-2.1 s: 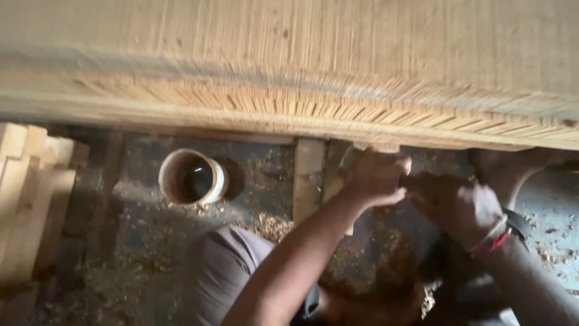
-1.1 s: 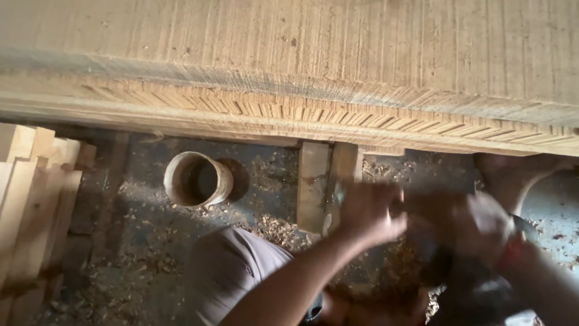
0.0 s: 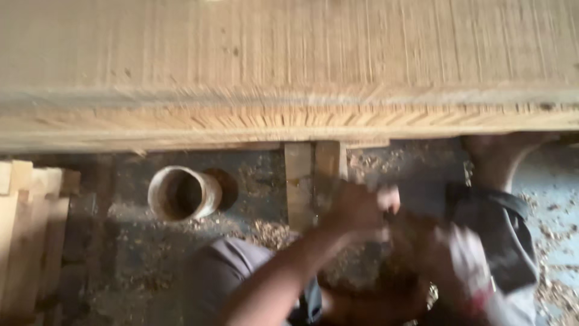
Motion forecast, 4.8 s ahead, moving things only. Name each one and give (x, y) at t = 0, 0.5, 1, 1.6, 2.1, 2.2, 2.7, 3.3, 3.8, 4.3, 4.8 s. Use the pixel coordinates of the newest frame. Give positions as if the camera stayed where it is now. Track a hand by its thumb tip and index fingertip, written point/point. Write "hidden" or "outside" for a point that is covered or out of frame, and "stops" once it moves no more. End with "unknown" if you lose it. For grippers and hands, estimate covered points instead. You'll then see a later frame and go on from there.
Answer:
dark metal blade (plane iron or chisel): (390, 216) (385, 172) (385, 159) (383, 193) (384, 208) (382, 224) (388, 210) (378, 177) (381, 171) (392, 178) (388, 175)
left hand: (385, 231)/(389, 211) (396, 203)/(389, 182) (394, 184)/(382, 171) (389, 208)/(381, 193) (383, 223)/(382, 204) (382, 237)/(382, 212) (397, 221)/(394, 194) (393, 200)/(388, 180) (384, 195)/(389, 168) (394, 190)/(394, 173) (394, 197)/(388, 178)
right hand: (397, 240)/(389, 215) (394, 193)/(381, 177) (389, 175)/(396, 171) (390, 201)/(381, 190) (388, 214)/(382, 197) (387, 217)/(386, 201) (392, 205)/(381, 199) (384, 200)/(388, 190) (388, 191)/(380, 180) (395, 193)/(388, 187) (394, 188)/(398, 173)

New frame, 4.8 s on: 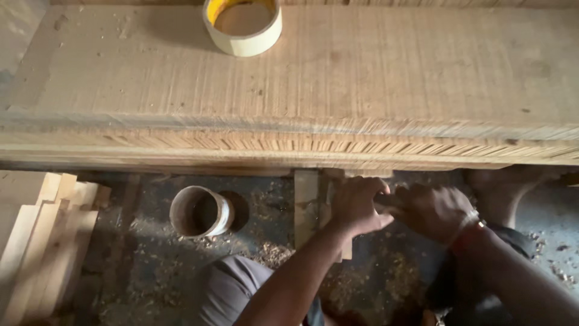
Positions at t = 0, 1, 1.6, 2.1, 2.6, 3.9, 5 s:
dark metal blade (plane iron or chisel): (383, 200) (377, 212) (377, 254) (380, 261) hidden (378, 226) (381, 256)
left hand: (389, 220)/(384, 203) (381, 233)/(378, 214) (384, 252)/(376, 233) (386, 256)/(382, 243) (366, 216)/(360, 198) (385, 239)/(380, 220) (385, 263)/(385, 240)
right hand: (388, 211)/(392, 199) (383, 226)/(376, 215) (380, 203)/(373, 189) (371, 237)/(365, 219) unknown

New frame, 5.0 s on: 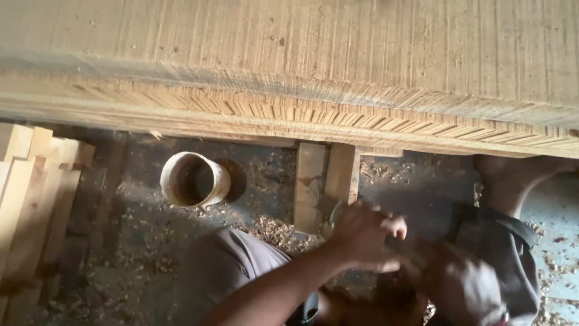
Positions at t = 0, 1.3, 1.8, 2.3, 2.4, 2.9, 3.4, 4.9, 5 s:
dark metal blade (plane iron or chisel): (394, 243) (393, 237) (393, 244) (390, 224) (394, 214) (394, 220) (398, 210) (405, 171) (406, 179)
left hand: (398, 250)/(400, 225) (390, 249)/(391, 224) (395, 256)/(395, 231) (400, 223)/(392, 212) (402, 215)/(395, 202) (396, 235)/(395, 211) (398, 231)/(401, 208) (410, 189)/(405, 180) (412, 185)/(405, 182)
right hand: (411, 243)/(395, 227) (401, 240)/(394, 224) (407, 254)/(403, 239) (404, 227)/(402, 210) (404, 220)/(406, 203) (409, 236)/(409, 219) (398, 235)/(391, 215) (419, 193)/(420, 184) (424, 194)/(418, 184)

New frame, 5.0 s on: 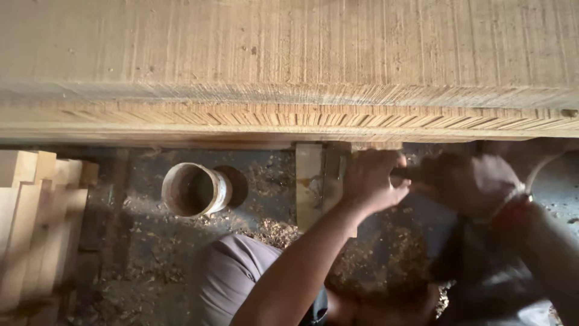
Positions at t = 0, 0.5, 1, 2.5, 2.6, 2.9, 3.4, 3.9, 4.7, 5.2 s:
dark metal blade (plane iron or chisel): (399, 173) (395, 176) (391, 187) (383, 217) (386, 215) (388, 199) (387, 205) (384, 220) (390, 184) (387, 173)
left hand: (406, 179)/(398, 176) (400, 187)/(393, 175) (394, 201)/(385, 192) (392, 219)/(381, 214) (396, 215)/(387, 206) (395, 209)/(388, 201) (390, 218)/(384, 212) (385, 233)/(383, 215) (396, 209)/(390, 189) (394, 197)/(388, 182)
right hand: (417, 187)/(411, 177) (411, 188)/(406, 178) (412, 202)/(395, 192) (395, 226)/(383, 209) (399, 220)/(384, 199) (403, 210)/(393, 201) (408, 223)/(397, 208) (397, 237)/(388, 220) (409, 211)/(398, 192) (410, 199)/(400, 189)

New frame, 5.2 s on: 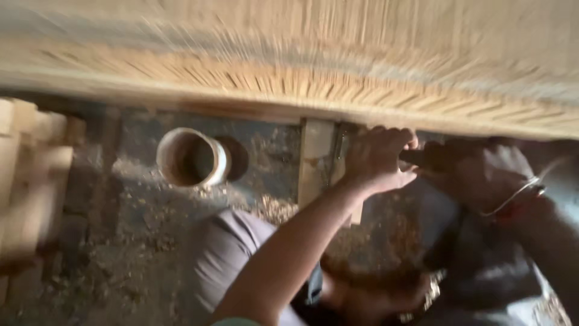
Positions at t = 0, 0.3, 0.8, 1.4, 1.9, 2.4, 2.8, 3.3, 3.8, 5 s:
dark metal blade (plane iron or chisel): (407, 157) (401, 227) (402, 230) (403, 215) (405, 217) (405, 214) (404, 207) (403, 213) (403, 200) (406, 215)
left hand: (411, 183)/(407, 167) (408, 226)/(407, 206) (400, 236)/(406, 211) (413, 221)/(412, 192) (412, 224)/(410, 202) (408, 205)/(402, 200) (408, 219)/(404, 203) (396, 225)/(401, 204) (403, 218)/(405, 197) (407, 219)/(405, 205)
right hand: (429, 186)/(418, 176) (418, 232)/(401, 216) (416, 248)/(412, 221) (417, 232)/(411, 208) (421, 229)/(414, 213) (416, 216)/(409, 198) (421, 223)/(403, 200) (408, 231)/(409, 210) (410, 223)/(410, 203) (424, 223)/(406, 205)

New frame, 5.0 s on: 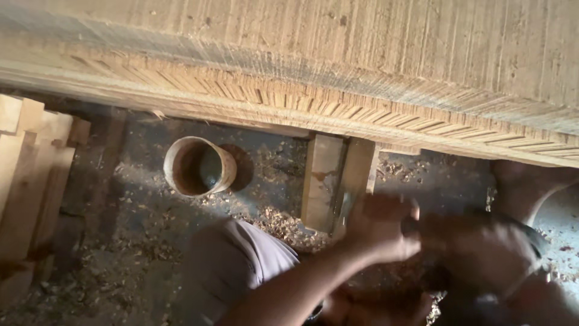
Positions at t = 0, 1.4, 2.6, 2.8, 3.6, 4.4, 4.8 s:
dark metal blade (plane iron or chisel): (410, 225) (408, 224) (405, 218) (418, 160) (403, 248) (416, 193) (416, 183)
left hand: (411, 229)/(410, 216) (404, 240)/(406, 217) (416, 218)/(407, 208) (421, 188)/(412, 173) (409, 259)/(406, 231) (416, 209)/(413, 188) (421, 201)/(409, 195)
right hand: (427, 234)/(410, 215) (414, 248)/(417, 222) (427, 215)/(424, 201) (434, 186)/(432, 175) (427, 261)/(421, 235) (432, 221)/(423, 204) (429, 201)/(418, 187)

